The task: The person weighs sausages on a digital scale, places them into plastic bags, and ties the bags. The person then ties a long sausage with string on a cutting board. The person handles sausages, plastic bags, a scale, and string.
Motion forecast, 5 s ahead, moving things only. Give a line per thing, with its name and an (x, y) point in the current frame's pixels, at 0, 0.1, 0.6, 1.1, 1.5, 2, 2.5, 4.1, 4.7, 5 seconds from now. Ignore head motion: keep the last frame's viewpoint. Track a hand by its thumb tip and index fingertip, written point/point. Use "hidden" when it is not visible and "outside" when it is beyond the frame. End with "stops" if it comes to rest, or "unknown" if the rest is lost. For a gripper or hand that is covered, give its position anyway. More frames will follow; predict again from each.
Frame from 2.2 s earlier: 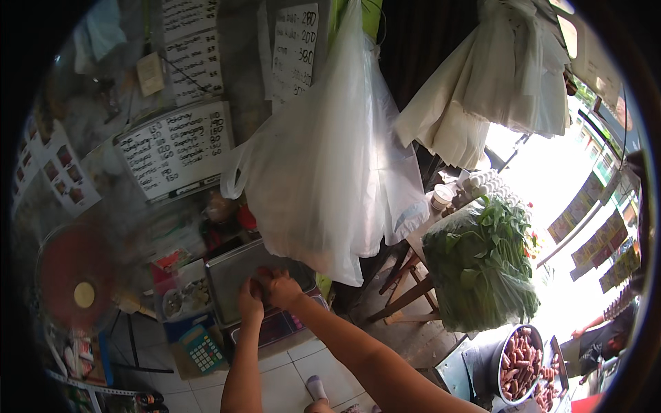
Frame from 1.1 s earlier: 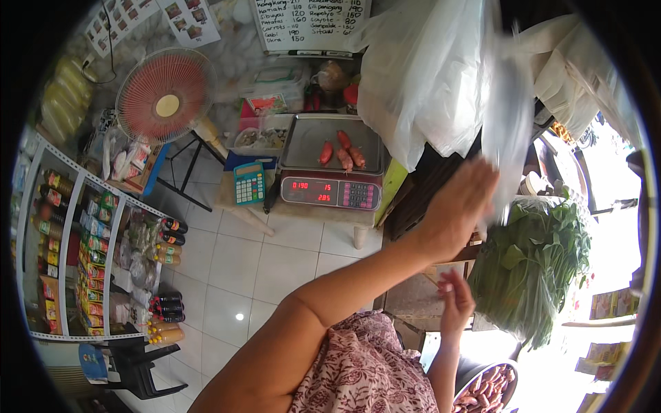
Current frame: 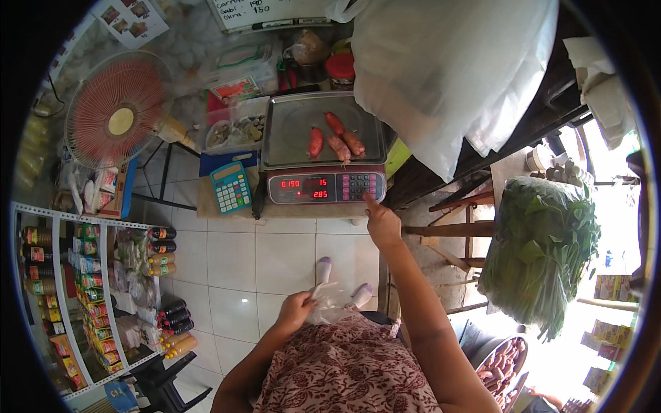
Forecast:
small clear plastic bag: (328, 303) (312, 300) (318, 299) (346, 290) (371, 285) (407, 285) (461, 283) (462, 332) (422, 326) (380, 313)
left hand: (316, 301)/(312, 300) (299, 300)/(295, 297) (306, 292)/(307, 294) (336, 282)/(337, 284) (351, 295)/(350, 292) (371, 279)/(373, 279) (432, 287)/(433, 290) (448, 309)/(451, 314) (414, 325)/(411, 328) (371, 296)/(375, 294)
right hand: (370, 213)/(368, 196) (368, 211)/(366, 194) (368, 209)/(366, 192) (346, 226)/(343, 216) (386, 263)/(385, 265) (438, 263)/(439, 262) (434, 303)/(462, 285) (444, 328)/(471, 314) (403, 332)/(423, 313) (403, 318)/(413, 306)

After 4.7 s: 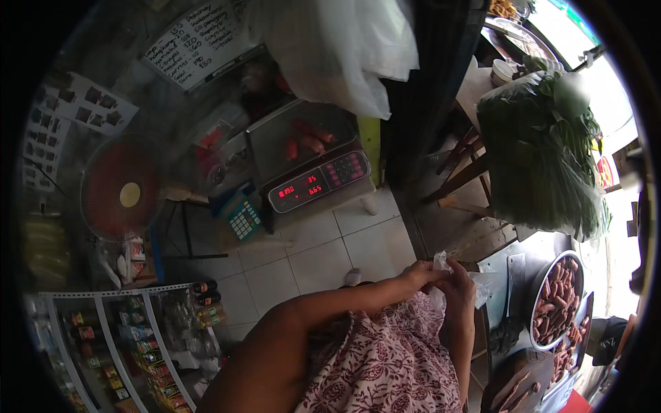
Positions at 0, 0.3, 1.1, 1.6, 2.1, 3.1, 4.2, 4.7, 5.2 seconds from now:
brownish sausage: hidden hidden hidden hidden hidden (400, 211) (336, 125) (336, 125) hidden
small clear plastic bag: (454, 273) (406, 272) (462, 311) (465, 321) (457, 319) (383, 294) (389, 291) (368, 217) hidden
left hand: (447, 274)/(445, 279) (390, 258)/(394, 255) (433, 292)/(442, 288) (453, 315)/(462, 309) (447, 312)/(452, 308) (360, 290)/(366, 282) (382, 285)/(384, 275) (352, 216)/(345, 205) (399, 278)/(396, 267)
right hand: (437, 284)/(449, 258) (430, 269)/(436, 254) (493, 337)/(493, 323) (557, 375)/(554, 360) (553, 373)/(551, 359) (409, 219)/(410, 207) (432, 326)/(433, 322) (469, 345)/(472, 341) (451, 348)/(456, 343)

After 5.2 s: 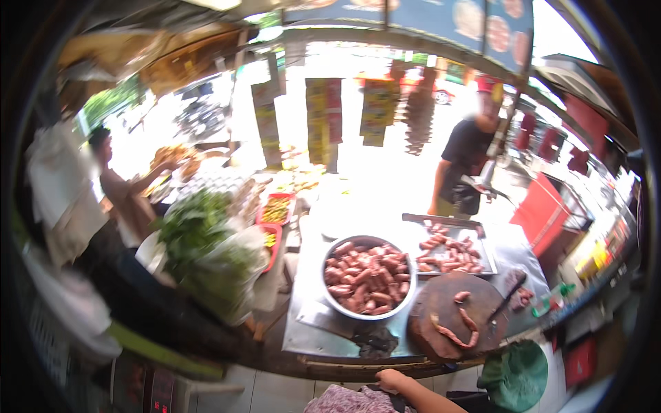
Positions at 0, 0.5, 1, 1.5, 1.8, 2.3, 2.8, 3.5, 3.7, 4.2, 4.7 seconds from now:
steel cleaver: (325, 319) (325, 319) (325, 319) (325, 319) (325, 319) (325, 319) (325, 319) (326, 319) (326, 321) (328, 321) (549, 176)
left hand: (284, 403)/(277, 399) (287, 381)/(281, 376) (286, 391)/(281, 387) (285, 398)/(281, 394) (283, 402)/(279, 399) outside (263, 396)/(262, 392) (318, 388)/(313, 386) (323, 373)/(318, 370) (333, 367)/(326, 362) (428, 277)/(433, 278)
right hand: (377, 387)/(378, 380) (404, 407)/(410, 404) (392, 389)/(394, 385) (399, 403)/(402, 399) (395, 398)/(397, 395) (394, 408)/(397, 403) outside (345, 343)/(342, 334) (341, 340)/(341, 343) (348, 347)/(339, 333) (525, 282)/(538, 247)

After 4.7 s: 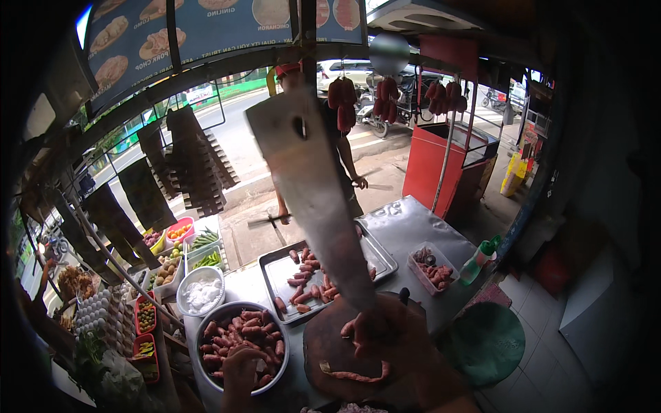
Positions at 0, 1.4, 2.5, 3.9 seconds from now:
red sausage: hidden (369, 88) (365, 69) (170, 377)
steel cleaver: (310, 191) (472, 244) (400, 88) (332, 347)
left hand: (256, 360)/(263, 357) (378, 87)/(368, 87) (364, 74)/(359, 68) (181, 387)/(179, 380)
right hand: (353, 353)/(356, 296) (471, 292)/(472, 281) (428, 125)/(427, 116) (390, 397)/(375, 384)

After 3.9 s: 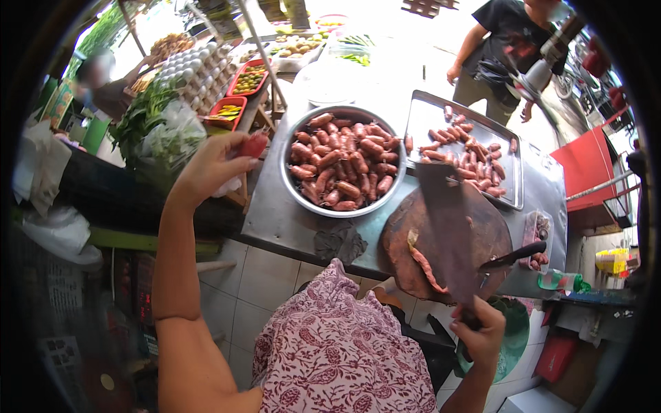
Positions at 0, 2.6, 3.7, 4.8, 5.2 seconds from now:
red sausage: hidden hidden (119, 293) (109, 305) (105, 309)
red sausage: hidden hidden (113, 282) (104, 296) (101, 301)
red sausage: (253, 147) hidden (122, 290) (111, 300) (107, 303)
small clear plastic bag: (225, 184) (186, 256) (199, 323) (128, 312) (124, 308)
steel cleaver: (448, 229) (239, 214) hidden hidden hidden
left hand: (255, 166)/(257, 157) (185, 263)/(185, 243) (199, 335)/(195, 329) (128, 322)/(121, 315) (126, 314)/(115, 303)
right hand: (455, 328)/(459, 303) (188, 260)/(178, 257) (145, 292)/(136, 287) (129, 282)/(124, 280) (108, 297)/(111, 300)

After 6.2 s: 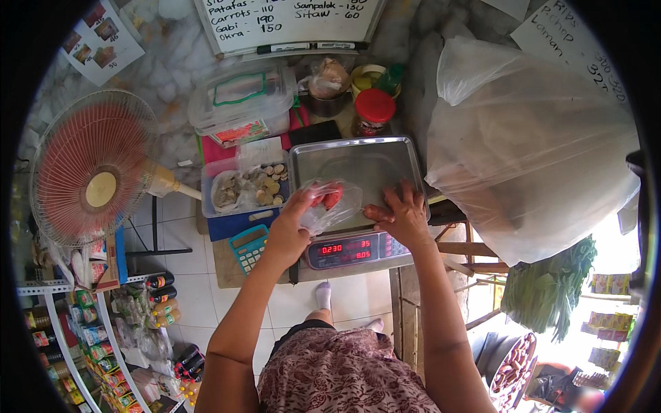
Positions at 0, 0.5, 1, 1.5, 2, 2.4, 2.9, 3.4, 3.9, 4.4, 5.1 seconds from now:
small clear plastic bag: (330, 205) (322, 206) (325, 206) (318, 198) (319, 205) (346, 220) (351, 249) (413, 236) (361, 208) (355, 218) (354, 223)
left hand: (302, 229)/(312, 188) (311, 234)/(314, 190) (303, 235)/(312, 201) (298, 216)/(298, 186) (280, 185)/(296, 177) (308, 209)/(322, 211) (390, 256)/(374, 223) (387, 193)/(377, 191) (356, 197)/(359, 191) (335, 217)/(340, 214) (249, 188)/(257, 176)
right hand: (380, 220)/(389, 196) (347, 232)/(338, 211) (326, 213)/(327, 190) (341, 210)/(331, 178) (355, 208)/(349, 205) (364, 222)/(352, 215) (349, 230)/(344, 224) (397, 200)/(395, 182) (363, 203)/(369, 169) (360, 193)/(355, 186) (390, 200)/(394, 182)

